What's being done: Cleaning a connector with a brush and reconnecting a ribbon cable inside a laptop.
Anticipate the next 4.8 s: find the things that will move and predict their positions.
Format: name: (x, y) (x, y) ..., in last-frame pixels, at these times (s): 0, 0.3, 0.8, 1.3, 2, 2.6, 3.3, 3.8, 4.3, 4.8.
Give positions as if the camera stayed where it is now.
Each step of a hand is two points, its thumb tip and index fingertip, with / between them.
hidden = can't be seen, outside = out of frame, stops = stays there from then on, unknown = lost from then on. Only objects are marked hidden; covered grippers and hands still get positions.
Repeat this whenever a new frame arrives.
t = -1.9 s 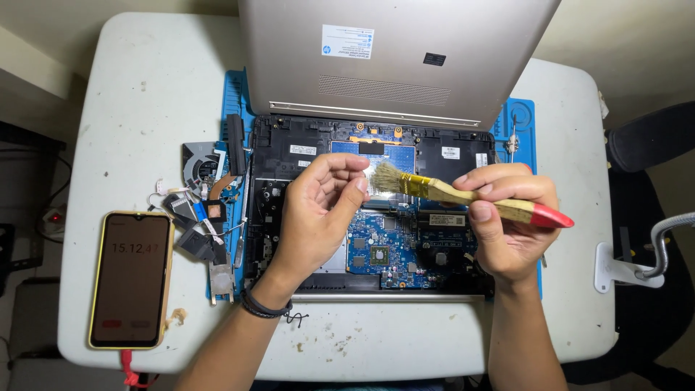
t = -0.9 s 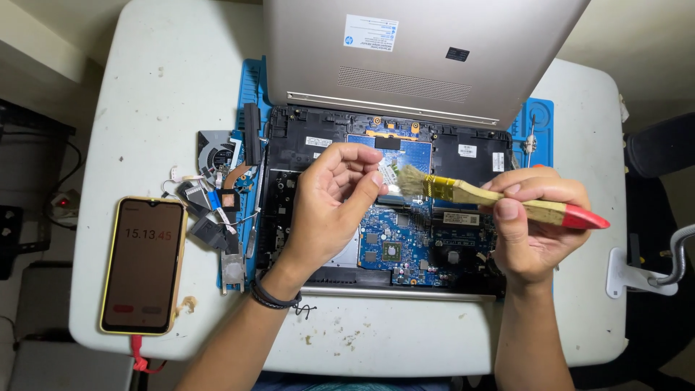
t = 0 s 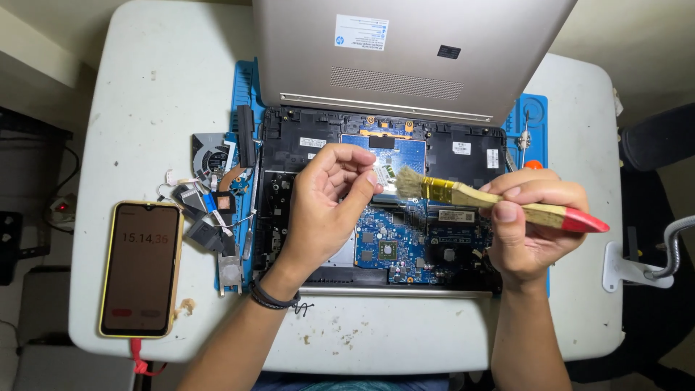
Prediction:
wooden paintbrush with red-tipped handle: (500, 203) (496, 203) (495, 210) (486, 198) (485, 199) (471, 204) (502, 198) (464, 204) (487, 201) (467, 207)
small green circuit card with white label: (383, 176) (380, 171) (380, 172) (376, 176) (377, 170) (379, 172) (377, 168) (365, 181) (375, 180) (375, 180)
right hand: (505, 199)/(519, 197) (509, 204)/(518, 196) (496, 201)/(511, 204) (505, 207)/(519, 194) (498, 207)/(512, 199) (468, 204)/(484, 207) (513, 207)/(531, 201) (468, 208)/(476, 205) (495, 208)/(509, 207) (462, 211)/(475, 216)

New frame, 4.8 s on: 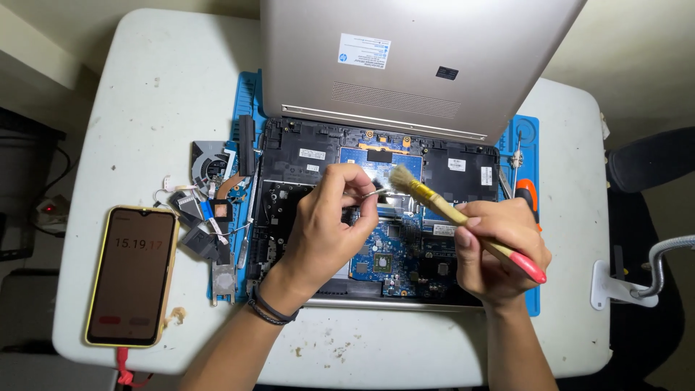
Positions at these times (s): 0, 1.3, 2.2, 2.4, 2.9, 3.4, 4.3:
wooden paintbrush with red-tipped handle: (465, 223) (490, 226) (486, 239) (484, 230) (463, 228) (495, 232) (473, 240)
small green circuit card with white label: (376, 192) (390, 195) (384, 195) stops
right hand: (460, 226)/(472, 231) (493, 231)/(500, 226) (489, 250)/(500, 246) (480, 234)/(492, 237) (461, 226)/(467, 232) (504, 241)/(519, 238) (468, 250)/(486, 246)

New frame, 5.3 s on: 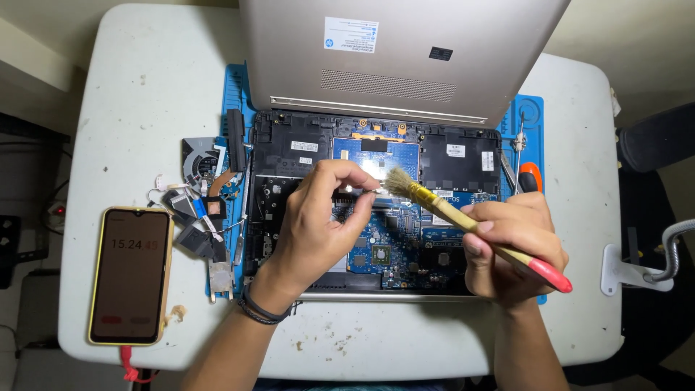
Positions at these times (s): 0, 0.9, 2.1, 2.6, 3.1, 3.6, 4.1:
wooden paintbrush with red-tipped handle: (474, 228) (458, 230) (465, 236) (477, 228) (471, 236) (488, 234) (480, 235)
left hand: (368, 194)/(365, 180) (369, 202)/(355, 181) (372, 198)/(351, 178) (369, 194)/(348, 180) (368, 195)/(351, 187) (369, 192)/(344, 194) (371, 194)/(348, 201)
right hand: (475, 234)/(486, 233) (456, 240)/(473, 241) (472, 248)/(494, 247) (475, 231)/(486, 235) (476, 248)/(486, 245) (491, 240)/(494, 239) (477, 238)/(484, 238)

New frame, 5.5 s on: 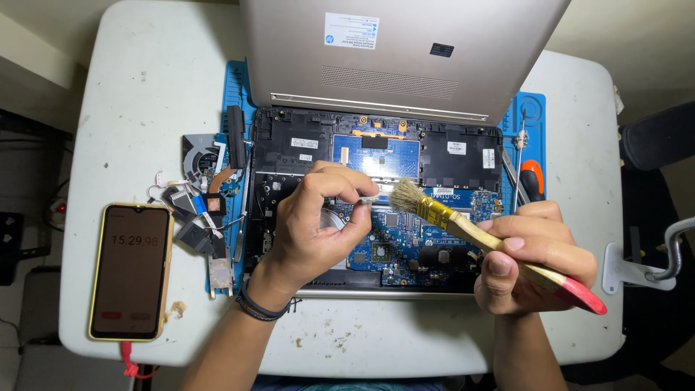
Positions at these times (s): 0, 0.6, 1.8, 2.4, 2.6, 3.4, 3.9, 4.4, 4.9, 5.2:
wooden paintbrush with red-tipped handle: (493, 243) (481, 240) (499, 217) (497, 213) (491, 221) (481, 222) (469, 236) (469, 237) (466, 223) (467, 227)
left hand: (364, 199)/(351, 199) (363, 193)/(356, 202) (366, 195)/(354, 211) (365, 196)/(358, 206) (365, 192)/(359, 200) (369, 191)/(357, 183) (361, 191)/(358, 185) (358, 187)/(351, 174) stops
right hand: (503, 254)/(522, 251) (484, 247)/(488, 248) (510, 207)/(526, 208) (504, 206)/(517, 210) (498, 220)/(510, 216) (480, 228)/(495, 228) (476, 243)/(483, 236) (475, 246)/(485, 239) (470, 231)/(480, 225) (470, 236)/(479, 234)

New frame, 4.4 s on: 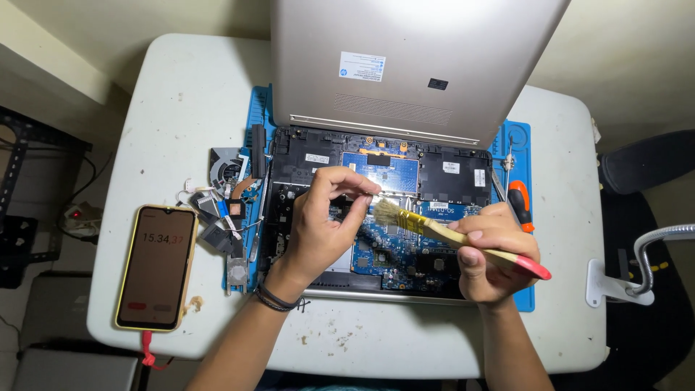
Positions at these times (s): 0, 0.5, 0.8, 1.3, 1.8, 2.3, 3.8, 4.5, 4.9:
wooden paintbrush with red-tipped handle: (459, 239) (457, 227) (458, 231) (447, 241) (452, 237) (449, 242) (454, 239) (454, 254) (458, 241)
right hand: (465, 247)/(473, 242) (460, 233)/(469, 229) (461, 238)/(468, 237) (445, 250)/(455, 249) (447, 249)/(457, 246) (453, 251)/(460, 252) (454, 247)/(464, 248) (453, 268)/(461, 262) (449, 251)/(462, 248)

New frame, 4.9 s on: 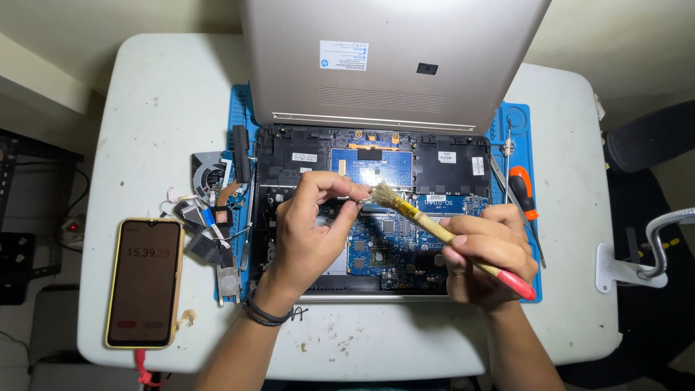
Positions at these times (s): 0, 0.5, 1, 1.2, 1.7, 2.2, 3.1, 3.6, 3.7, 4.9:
wooden paintbrush with red-tipped handle: (451, 240) (442, 243) (461, 229) (469, 232) (458, 244) (439, 251) (435, 255) (440, 246) (445, 251) (434, 213)
small green circuit card with white label: (364, 201) (362, 203) (369, 201) (365, 199) (364, 208) (359, 207) (362, 212) (365, 215) (364, 214) (397, 227)
left hand: (356, 198)/(351, 192) (358, 199)/(352, 196) (360, 202)/(356, 192) (357, 203)/(354, 191) (353, 207)/(357, 197) (353, 210)/(356, 192) (360, 223)/(357, 175) (362, 219)/(353, 175) (361, 220)/(351, 173) (390, 226)/(388, 211)
right hand: (442, 252)/(456, 247) (433, 256)/(446, 251) (456, 234)/(466, 234) (467, 236)/(478, 236) (457, 249)/(467, 250) (442, 264)/(455, 262) (437, 265)/(452, 266) (437, 256)/(453, 257) (445, 263)/(459, 262) (395, 237)/(405, 224)

